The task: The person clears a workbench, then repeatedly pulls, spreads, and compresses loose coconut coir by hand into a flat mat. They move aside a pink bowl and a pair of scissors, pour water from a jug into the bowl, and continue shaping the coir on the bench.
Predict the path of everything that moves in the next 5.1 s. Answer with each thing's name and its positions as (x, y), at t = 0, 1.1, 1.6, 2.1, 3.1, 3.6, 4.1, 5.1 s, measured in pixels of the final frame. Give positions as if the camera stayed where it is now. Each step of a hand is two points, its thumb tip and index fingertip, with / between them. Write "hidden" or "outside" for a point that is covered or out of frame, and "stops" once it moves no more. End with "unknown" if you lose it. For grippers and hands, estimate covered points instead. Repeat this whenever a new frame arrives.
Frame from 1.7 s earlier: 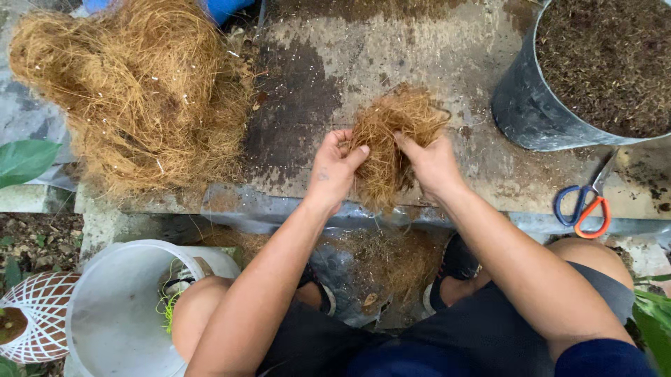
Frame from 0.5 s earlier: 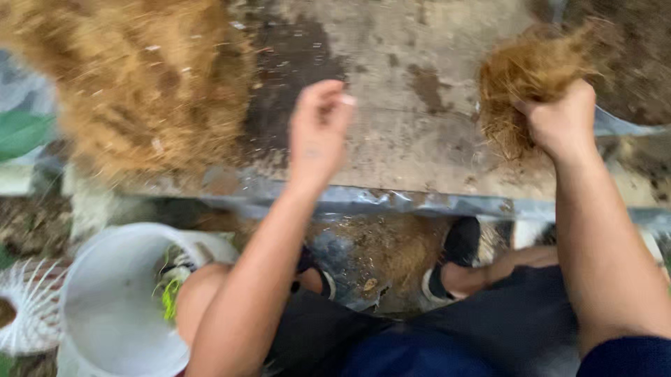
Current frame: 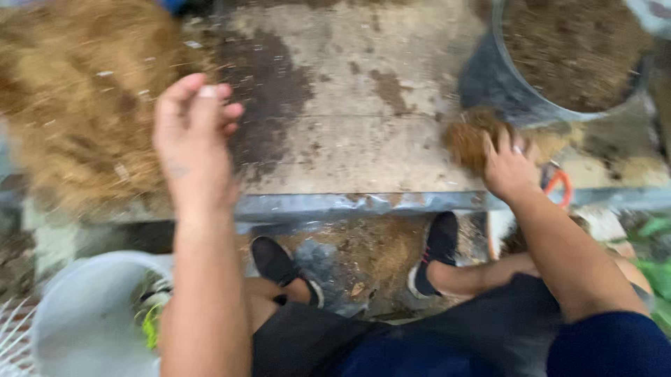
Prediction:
golden coir fibre mat: hidden outside outside outside (355, 125) (368, 128) (361, 146) (355, 130)
left hand: (209, 91)/(202, 79) (110, 61)/(47, 28) (121, 96)/(49, 63) (135, 114)/(49, 65) (331, 129)/(327, 124) (333, 137)/(313, 132) (354, 163)/(334, 132) (334, 151)/(313, 121)
right hand: (486, 160)/(486, 127) (104, 9)/outside outside outside (420, 97)/(386, 107) (411, 104)/(398, 105) (390, 113)/(379, 108) (401, 110)/(389, 104)

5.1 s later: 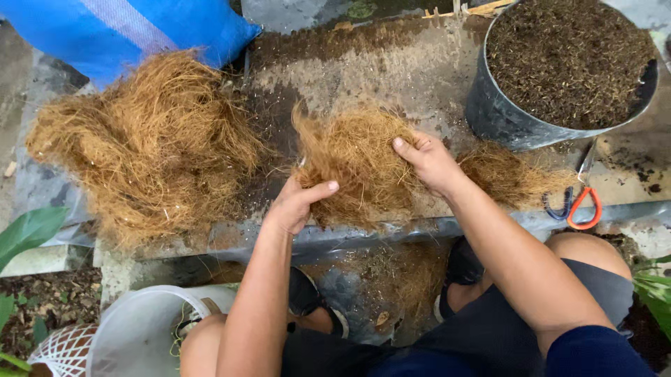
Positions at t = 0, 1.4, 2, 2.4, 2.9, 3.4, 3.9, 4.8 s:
golden coir fibre mat: (354, 162) (347, 167) (346, 164) (354, 159) (341, 159) (330, 160) (328, 151) (344, 155)
left hand: (333, 183)/(317, 157) (328, 160)/(316, 163) (328, 162)/(324, 155) (314, 155)/(316, 149) (339, 169)/(323, 151) (302, 154)/(300, 155) (290, 149)/(296, 142) (334, 157)/(329, 145)
right hand: (396, 140)/(386, 136) (388, 153)/(386, 130) (378, 150)/(378, 145) (398, 132)/(396, 126) (381, 145)/(379, 133) (378, 163)/(380, 156) (383, 168)/(382, 149) (372, 156)/(382, 124)

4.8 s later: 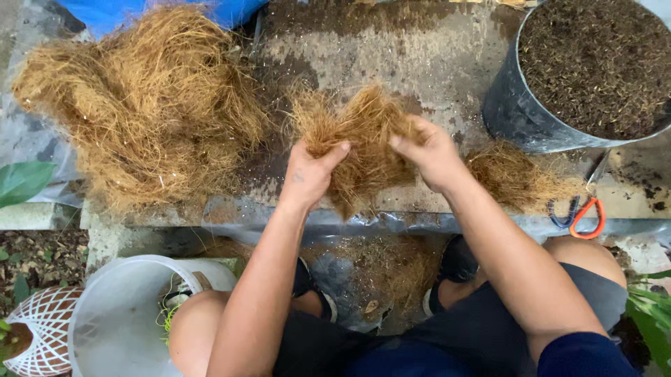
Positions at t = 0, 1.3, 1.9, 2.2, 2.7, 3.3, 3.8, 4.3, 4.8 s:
golden coir fibre mat: (356, 141) (381, 162) (367, 156) (376, 153) (358, 145) (356, 130) (350, 144) stops
left hand: (347, 143)/(342, 129) (360, 178)/(363, 158) (354, 146)/(354, 135) (352, 143)/(352, 135) (330, 133)/(329, 130) (309, 125)/(308, 137) (327, 172)/(319, 163) (332, 170)/(327, 168) (341, 173)/(313, 182)
right hand: (386, 145)/(399, 113) (402, 108)/(393, 102) (395, 111)/(394, 112) (423, 93)/(422, 98) (400, 117)/(400, 100) (380, 114)/(384, 99) (356, 171)/(375, 166) (360, 153)/(364, 158) (367, 145)/(367, 150)

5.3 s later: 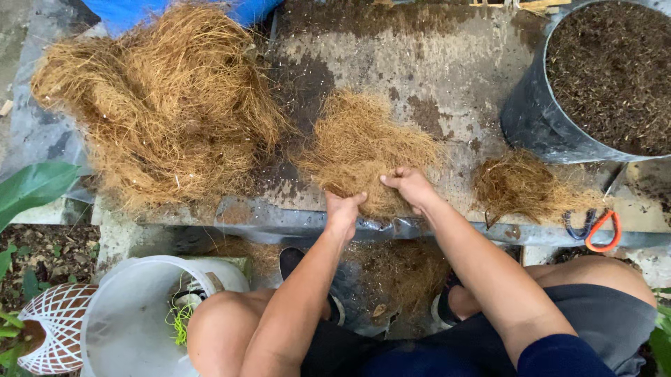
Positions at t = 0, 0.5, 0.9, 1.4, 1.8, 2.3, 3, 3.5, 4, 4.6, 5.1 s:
golden coir fibre mat: (365, 152) (366, 153) (366, 150) (372, 148) (370, 139) (372, 145) (367, 143) (368, 137) (372, 141) (373, 137) (370, 132)
left hand: (367, 191)/(341, 175) (368, 203)/(347, 184) (367, 189)/(323, 194) (386, 184)/(373, 156) (399, 163)/(378, 140) (412, 187)/(407, 152) (401, 176)/(395, 141) (403, 152)/(388, 125) (403, 142)/(388, 109) (360, 203)/(365, 172) (366, 186)/(366, 163)
right hand: (383, 177)/(385, 180) (395, 163)/(399, 170) (424, 149)/(441, 146) (408, 153)/(413, 157) (420, 133)/(430, 142) (423, 144)/(425, 142) (370, 117)/(374, 115) (382, 97)/(394, 90) (399, 97)/(403, 98) (384, 214)/(374, 178) (381, 178)/(376, 162)

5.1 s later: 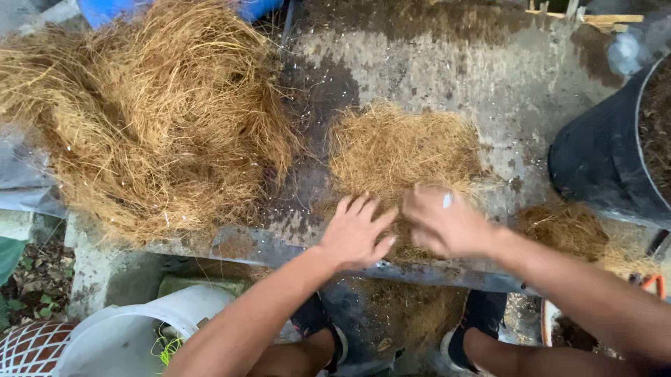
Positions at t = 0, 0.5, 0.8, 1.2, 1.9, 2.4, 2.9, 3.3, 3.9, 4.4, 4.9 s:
golden coir fibre mat: (404, 173) (402, 165) (406, 194) stops
small golden coir tuft: hidden hidden hidden (1, 80) outside outside (321, 98) (326, 123) (323, 134) (335, 129) (335, 137)
left hand: (395, 241)/(395, 207) (382, 206)/(366, 143) (349, 153)/(325, 121) (62, 113)/(42, 119) outside unknown
right hand: (412, 228)/(406, 205) (377, 171)/(389, 126) (374, 125)/(387, 87) (191, 150)/(182, 109) (166, 181)/(147, 114) (167, 148)/(169, 80) (321, 78)/(322, 47) (340, 124)/(349, 106) (342, 142)/(339, 126) (349, 152)/(350, 144) (351, 135)/(349, 129)

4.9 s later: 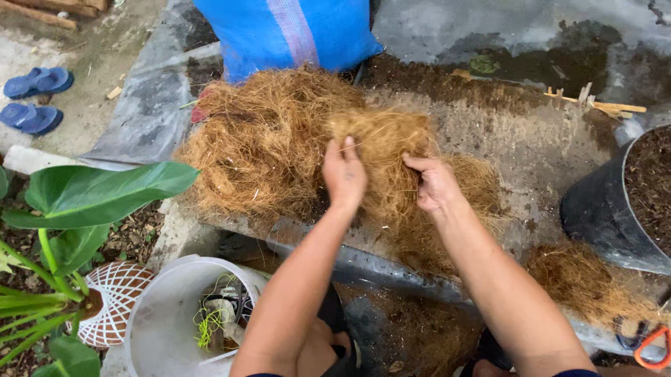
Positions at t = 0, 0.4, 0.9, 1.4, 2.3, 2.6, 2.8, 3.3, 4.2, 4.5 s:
small golden coir tuft: (390, 155) (472, 162) (572, 149) (563, 166) (466, 181) (508, 185) (490, 187) (500, 190) (461, 180) (455, 195)
loose coir wad: hidden (317, 125) (316, 114) (294, 139) (351, 199) (353, 197) (347, 205) (377, 169) hidden hidden
left hand: (350, 140)/(348, 140) (272, 118)/(265, 118) (262, 125)/(238, 87) (348, 176)/(349, 149) (450, 187)/(446, 185) (398, 217)/(367, 165) (397, 223)/(361, 174) (347, 157)/(348, 132) (402, 155)/(389, 166) (426, 181)/(422, 186)
right hand: (403, 154)/(400, 153) (490, 150)/(484, 144) (596, 144)/(582, 129) (580, 156)/(568, 145) (473, 195)/(472, 185) (512, 177)/(507, 174) (496, 179)/(494, 172) (505, 177)/(504, 181) (471, 177)/(469, 169) (485, 177)/(479, 179)

